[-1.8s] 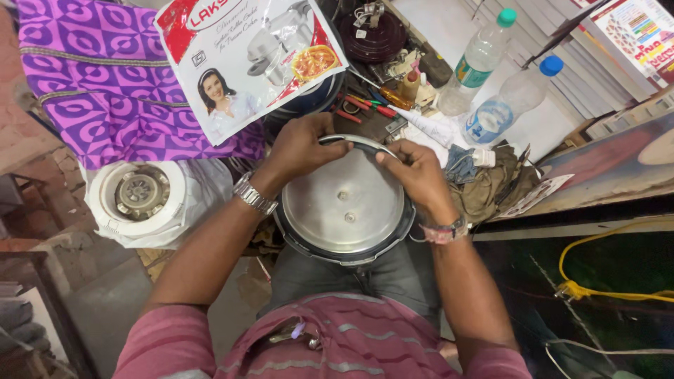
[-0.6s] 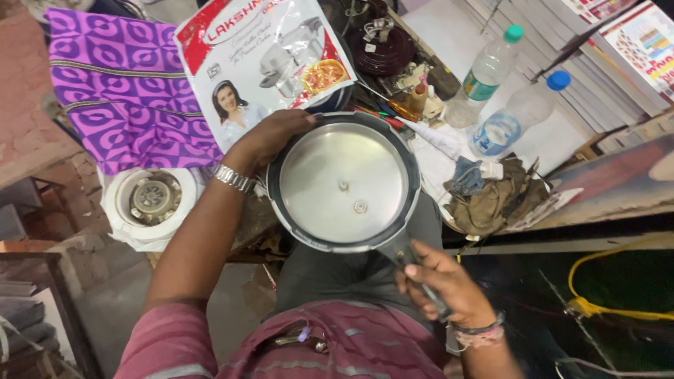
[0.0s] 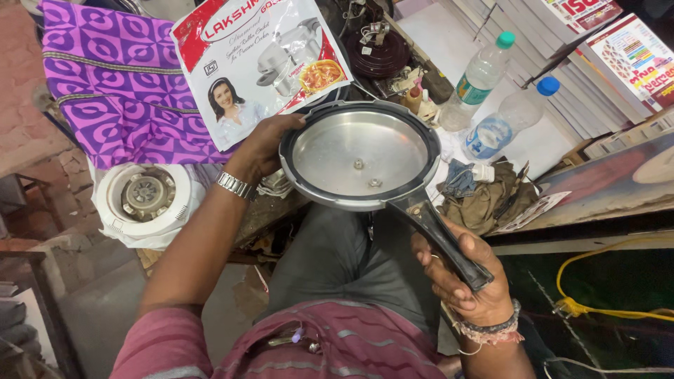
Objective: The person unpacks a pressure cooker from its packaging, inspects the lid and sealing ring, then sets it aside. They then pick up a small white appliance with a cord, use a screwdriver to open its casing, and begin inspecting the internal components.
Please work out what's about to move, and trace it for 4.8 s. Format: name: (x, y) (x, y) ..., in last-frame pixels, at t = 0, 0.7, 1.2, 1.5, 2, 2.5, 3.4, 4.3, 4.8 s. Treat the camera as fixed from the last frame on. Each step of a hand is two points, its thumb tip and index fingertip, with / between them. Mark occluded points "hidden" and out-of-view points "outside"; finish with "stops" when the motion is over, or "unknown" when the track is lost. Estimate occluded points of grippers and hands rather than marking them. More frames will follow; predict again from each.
steel pressure cooker lid with black handle: (359, 156) (351, 164) (346, 177) (348, 175) (345, 175) (354, 182) (347, 202) (336, 169) (378, 151)
left hand: (300, 121)/(311, 122) (307, 116)/(306, 125) (317, 125)/(314, 117) (323, 123)/(317, 119) (310, 125)/(314, 110) (320, 136)/(327, 116) (337, 161)/(342, 147) (357, 122)/(341, 113) (375, 234)/(380, 204)
right hand: (470, 233)/(418, 225) (396, 284)/(384, 245) (363, 277)/(375, 240) (362, 277)/(378, 241) (376, 275)/(378, 237) (406, 221)/(394, 217) (387, 175)/(383, 160) (355, 258)/(358, 252) (367, 246)/(366, 238)

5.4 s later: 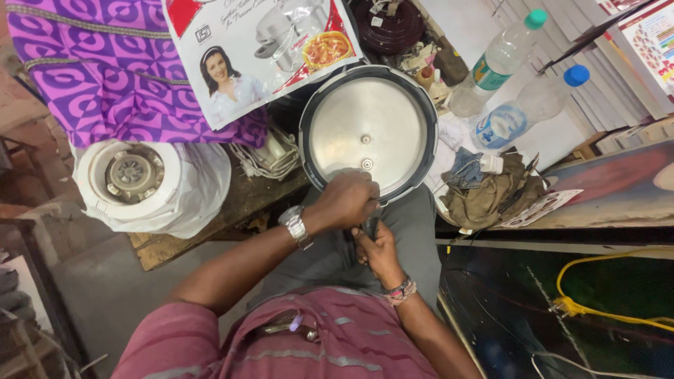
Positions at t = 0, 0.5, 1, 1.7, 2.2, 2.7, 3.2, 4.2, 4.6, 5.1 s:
steel pressure cooker lid with black handle: (368, 135) (359, 137) (358, 139) (347, 143) (355, 140) (356, 141) (346, 147) (371, 134) stops
left hand: (376, 207)/(371, 200) (370, 212)/(368, 206) (359, 205)/(356, 202) (371, 207)/(365, 199) (348, 196)/(345, 192) (328, 156)/(328, 152) (315, 103)/(320, 75) (302, 63)/(303, 103) (313, 74)/(329, 94) (312, 82)/(321, 106)
right hand: (355, 231)/(361, 232) (350, 238)/(354, 232) (351, 239)/(356, 235) (348, 239)/(354, 236) (352, 235)/(357, 231) (353, 233)/(357, 229) (352, 239)/(357, 235) (390, 210)/(404, 193) (414, 203)/(429, 191) (417, 200)/(435, 179)

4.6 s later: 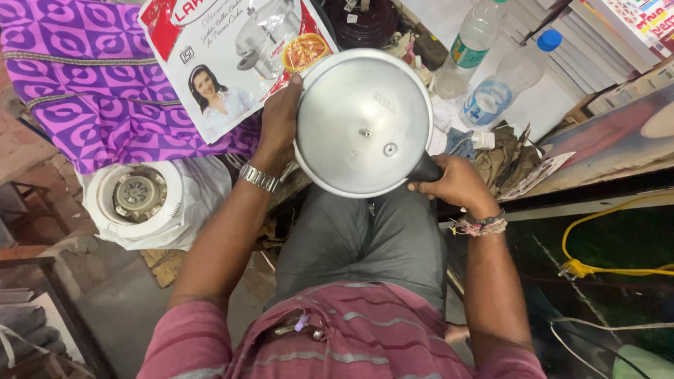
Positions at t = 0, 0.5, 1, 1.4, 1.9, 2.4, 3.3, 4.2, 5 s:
steel pressure cooker lid with black handle: (363, 123) (361, 126) (367, 124) (378, 100) (365, 113) (356, 127) (337, 138) (337, 142) (323, 151)
left hand: (296, 77)/(315, 95) (296, 85)/(309, 107) (300, 84)/(316, 96) (306, 108)/(295, 93) (314, 126)/(311, 117) (303, 95)/(294, 101) (308, 92)/(293, 97) (348, 87)/(310, 94) (348, 105)/(356, 94)
right hand: (412, 189)/(425, 175) (414, 185)/(430, 163) (429, 181)/(439, 159) (396, 193)/(393, 199) (377, 199)/(369, 207) (368, 207)/(364, 215) (362, 213)/(360, 222) (357, 217)/(359, 222) (352, 221)/(359, 232)

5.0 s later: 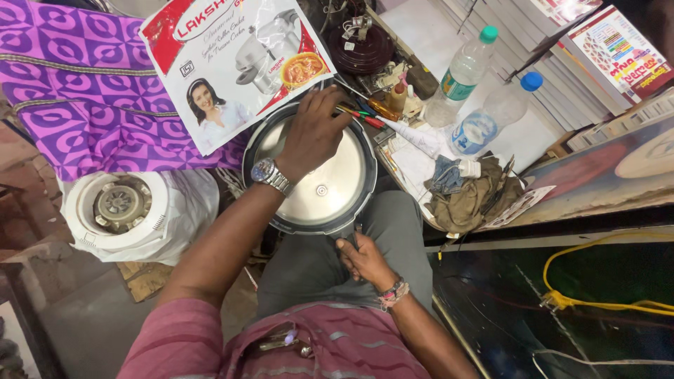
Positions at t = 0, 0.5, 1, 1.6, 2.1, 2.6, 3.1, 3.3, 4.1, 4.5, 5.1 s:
steel pressure cooker lid with black handle: (314, 171) (314, 172) (333, 159) (380, 146) (441, 150) (411, 143) (396, 143) (387, 143) (383, 143) (337, 68) hidden
red and white Lakshmi plastic packet: (237, 65) (237, 65) (237, 65) (233, 36) (350, 61) (328, 72) stops
purple patterned bag: (90, 93) (90, 93) (90, 93) (90, 93) (90, 93) (114, 94) (121, 93) (121, 89) (111, 83) (73, 69) (169, 26)
left hand: (341, 128)/(349, 118) (332, 139)/(359, 129) (336, 136)/(344, 116) (236, 100)/(235, 73) (346, 134)/(339, 131) (245, 126)/(224, 113) (209, 95)/(202, 91) (236, 116)/(209, 102) (143, 59)/(140, 64) (88, 9)/(80, 16) (251, 145)/(250, 123)
right hand: (339, 241)/(345, 253) (340, 243)/(343, 251) (345, 238)/(351, 240) (355, 227)/(362, 231) (377, 223)/(379, 231) (366, 225)/(371, 228) (361, 225)/(366, 227) (358, 226)/(364, 227) (356, 227)/(362, 228) (339, 191)/(354, 175) (289, 178)/(280, 159)

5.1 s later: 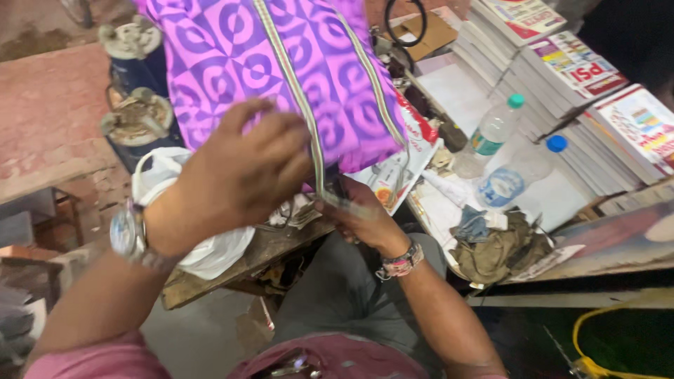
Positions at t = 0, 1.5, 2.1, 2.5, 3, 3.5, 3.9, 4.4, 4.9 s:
red and white Lakshmi plastic packet: (400, 153) (400, 153) (368, 133) (423, 179) (655, 207) (508, 227) (501, 227) stops
purple patterned bag: (279, 79) (554, 60) hidden hidden hidden hidden hidden hidden hidden
blue-handled pliers: (353, 211) (353, 211) (353, 211) (353, 211) (353, 211) (353, 211) (353, 211) (351, 207) (380, 185)
left hand: (302, 172)/(304, 154) (229, 183)/(210, 159) (345, 172)/(341, 178) (377, 258)/(381, 237) (247, 132)/(249, 116) (267, 130)/(267, 118) (271, 132)/(269, 129) (259, 173)/(257, 171) (267, 167)/(264, 162)
right hand: (323, 209)/(317, 192) (555, 55)/(558, 54) (421, 171)/(448, 140) (454, 233)/(461, 229) (573, 262)/(615, 248) (456, 274)/(493, 251) (380, 261)/(386, 237) (369, 235)/(365, 218) (398, 212)/(398, 198)

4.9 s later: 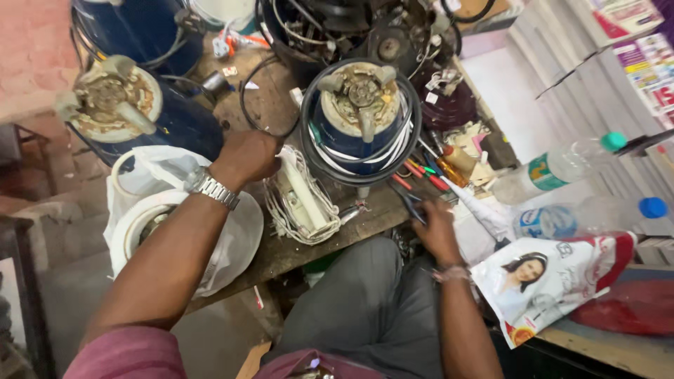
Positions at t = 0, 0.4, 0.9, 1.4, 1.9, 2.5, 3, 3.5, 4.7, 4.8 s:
black rubber sealing ring: (360, 123) (360, 123) (361, 124) (391, 117) (372, 193) (371, 193) (507, 119) (446, 80) (439, 93) (439, 93)
left hand: (276, 162)/(273, 154) (292, 117)/(286, 106) (302, 119)/(298, 103) (310, 124)/(313, 108) (314, 150)/(326, 146) (308, 144)/(321, 140) (301, 122)/(300, 116) (286, 152)/(285, 150) (268, 145)/(271, 139) (267, 142)/(270, 135)
right hand: (417, 221)/(420, 207) (397, 206)/(399, 197) (401, 145)/(404, 139) (425, 176)/(445, 154) (420, 206)/(422, 201) (410, 212)/(414, 197) (518, 184)/(538, 170) (450, 122)/(459, 113) (296, 228)/(300, 207) (282, 227)/(280, 212)

